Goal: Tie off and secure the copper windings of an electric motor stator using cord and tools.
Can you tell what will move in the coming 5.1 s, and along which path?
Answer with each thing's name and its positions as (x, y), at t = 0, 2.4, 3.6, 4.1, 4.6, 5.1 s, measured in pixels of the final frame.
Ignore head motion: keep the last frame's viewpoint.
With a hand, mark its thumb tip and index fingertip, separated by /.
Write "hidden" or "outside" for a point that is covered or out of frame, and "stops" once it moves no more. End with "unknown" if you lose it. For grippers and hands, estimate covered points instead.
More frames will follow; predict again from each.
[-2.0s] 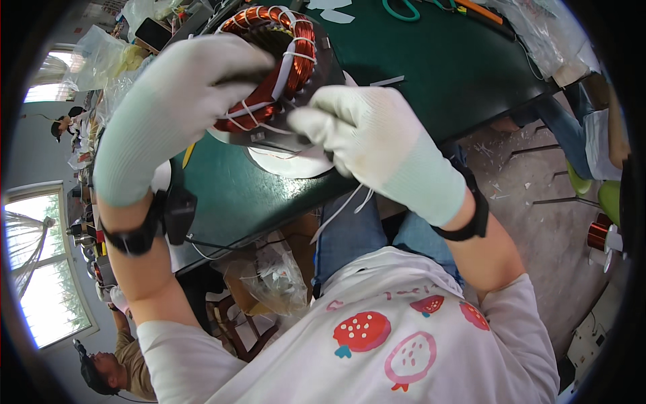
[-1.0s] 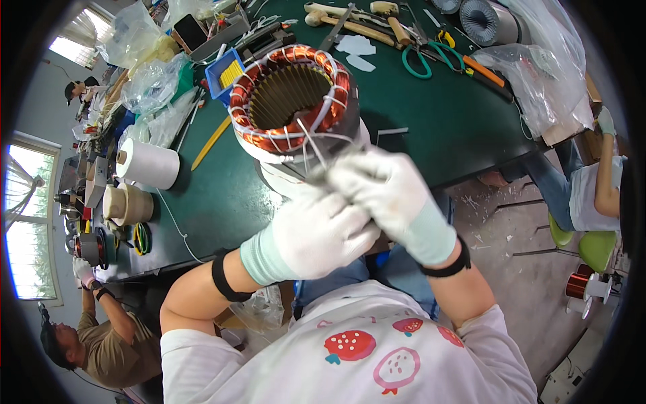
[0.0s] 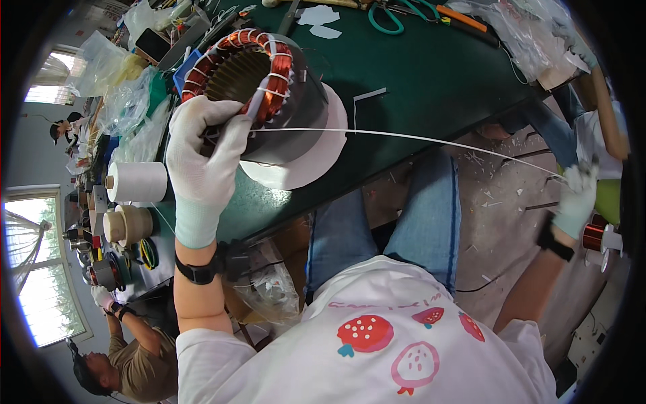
motor stator with copper windings: (257, 99) (248, 90) (256, 94) (255, 96) (259, 96) (253, 97)
white binding cord: (404, 136) (289, 131) (319, 142) (325, 139) (328, 144) (298, 93)
thin metal lacing needle: hidden hidden (290, 96) (281, 110) (272, 126) (263, 143)
left hand: (231, 123)/(232, 114) (267, 135)/(270, 98) (252, 139)/(242, 117) (253, 134)/(243, 112) (254, 123)/(242, 105) (214, 130)/(241, 107)
right hand: (559, 158)/(557, 141) (295, 176)/(297, 190) (350, 66)/(310, 67) (294, 51)/(293, 50) (296, 62)/(291, 60) (297, 134)/(277, 113)

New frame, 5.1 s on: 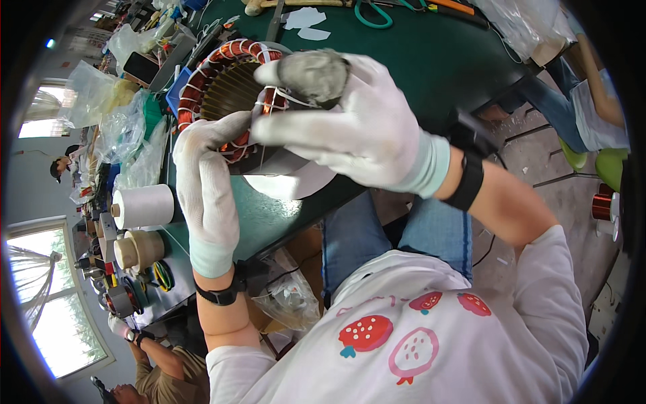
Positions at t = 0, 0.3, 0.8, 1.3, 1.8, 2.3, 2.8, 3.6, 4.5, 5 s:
white binding cord: (293, 99) (290, 129) (287, 186) (295, 110) (414, 96) (331, 127) (311, 234) (330, 186) (265, 183) (278, 175)
thin metal lacing needle: (262, 157) hidden hidden hidden (539, 82) (482, 47) (287, 16) (357, 229) (248, 214) (282, 201)
green-handled scissors: (382, 8) (382, 8) (382, 8) (382, 8) (382, 8) (382, 8) (382, 8) (382, 8) outside (401, 143)
left hand: (209, 150)/(234, 120) (222, 161)/(229, 132) (290, 170)/(236, 112) (295, 178)/(239, 108) (269, 151)/(243, 110) (270, 129)/(257, 105) (269, 127)/(256, 106) (343, 228)/(346, 213) (245, 235)/(310, 221) (288, 220)/(324, 213)
right hand: (297, 142)/(273, 124) (267, 157)/(249, 148) (331, 160)/(298, 142) (328, 89)/(302, 68) (580, 92)/(571, 93) (366, 133)/(347, 160) (310, 43)/(308, 108) (436, 120)/(411, 102) outside (428, 184)/(381, 134)

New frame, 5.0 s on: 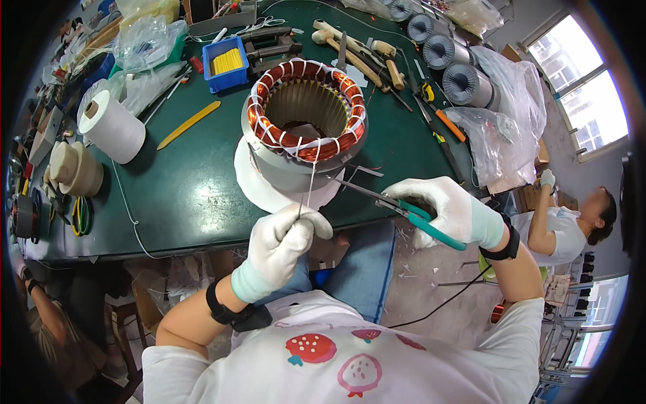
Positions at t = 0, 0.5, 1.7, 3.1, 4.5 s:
thin metal lacing needle: (301, 206) (289, 213) hidden hidden hidden
green-handled scissors: (399, 206) (376, 196) (431, 144) stops
red lighter: (196, 64) (196, 64) (196, 64) hidden (306, 215)
left hand: (309, 222)/(324, 231) (298, 236)/(322, 238) (267, 252)/(270, 233) (194, 75)/(197, 72) (297, 159)/(323, 128)
right hand: (408, 238)/(386, 195) (381, 232)/(360, 182) (325, 293)/(317, 275) (367, 187)/(362, 185) (333, 208)/(309, 208)

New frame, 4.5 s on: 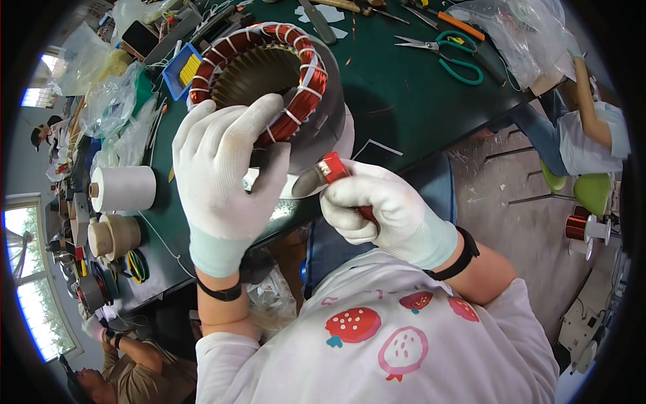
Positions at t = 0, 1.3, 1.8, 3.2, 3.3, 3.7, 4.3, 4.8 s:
motor stator with copper windings: (268, 96) (276, 85) (283, 84) (287, 94) (287, 92) (279, 95) (265, 106) (270, 100)
red lighter: (341, 178) (320, 167) (310, 169) (305, 162) (312, 167) (340, 172) (316, 57) outside
folded white paper strip: (378, 144) (378, 144) (378, 144) (378, 144) (378, 144) (378, 144) (378, 144) (356, 96)
left hand: (272, 145)/(274, 102) (266, 113)/(278, 93) (259, 92)/(277, 87) (280, 108)/(274, 92) (294, 117)/(273, 94) (258, 128)/(252, 102) (225, 160)/(214, 133) (283, 114)/(274, 86)
right hand: (333, 186)/(308, 194) (325, 121)/(323, 175) (324, 124)/(325, 179) (329, 117)/(321, 179) (336, 117)/(329, 182) (370, 117)/(355, 181) (369, 166)/(368, 136) (315, 159)/(337, 107)

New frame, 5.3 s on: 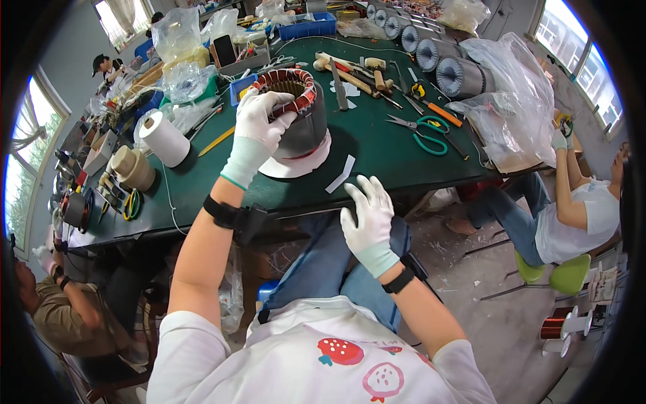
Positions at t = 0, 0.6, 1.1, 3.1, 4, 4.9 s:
motor stator with copper windings: (288, 113) (289, 108) (287, 103) (290, 124) (297, 125) (299, 126)
green-handled scissors: (422, 129) (422, 129) (422, 129) (419, 128) (323, 66) (322, 59)
left hand: (291, 116)/(290, 102) (297, 147)/(296, 121) (285, 140)/(289, 119) (324, 141)/(301, 144) (336, 130)/(314, 139) (337, 130)/(315, 142)
right hand: (347, 210)/(351, 186) (388, 156)/(382, 144) (378, 146)/(372, 150) (439, 149)/(429, 128) (338, 93)/(333, 80) (327, 82)/(329, 82)

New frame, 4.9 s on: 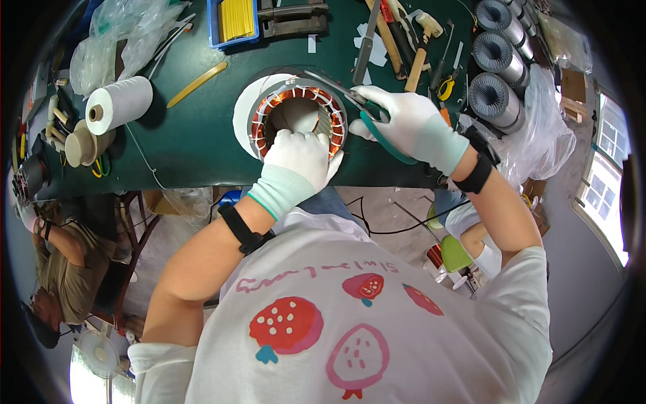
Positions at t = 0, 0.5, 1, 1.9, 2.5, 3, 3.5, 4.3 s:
motor stator with copper windings: (298, 121) (297, 122) (299, 124) (292, 126) (275, 129) (277, 125) (273, 119) (265, 111)
green-handled scissors: (365, 109) (342, 108) (368, 98) (398, 98) (324, 114) (314, 88) (355, 83) (398, 97)
left hand: (337, 156)/(311, 150) (340, 155)/(315, 152) (333, 166)/(308, 159) (323, 167)/(303, 155) (324, 160)/(299, 149) (317, 164)/(296, 161) (291, 171)/(272, 162) (313, 134)/(288, 133)
right hand: (353, 129)/(356, 97) (350, 118)/(369, 102) (357, 119)/(362, 91) (383, 105)/(376, 95) (324, 133)/(330, 96) (296, 114)/(322, 82) (343, 93)/(346, 92) (314, 155)/(312, 143)

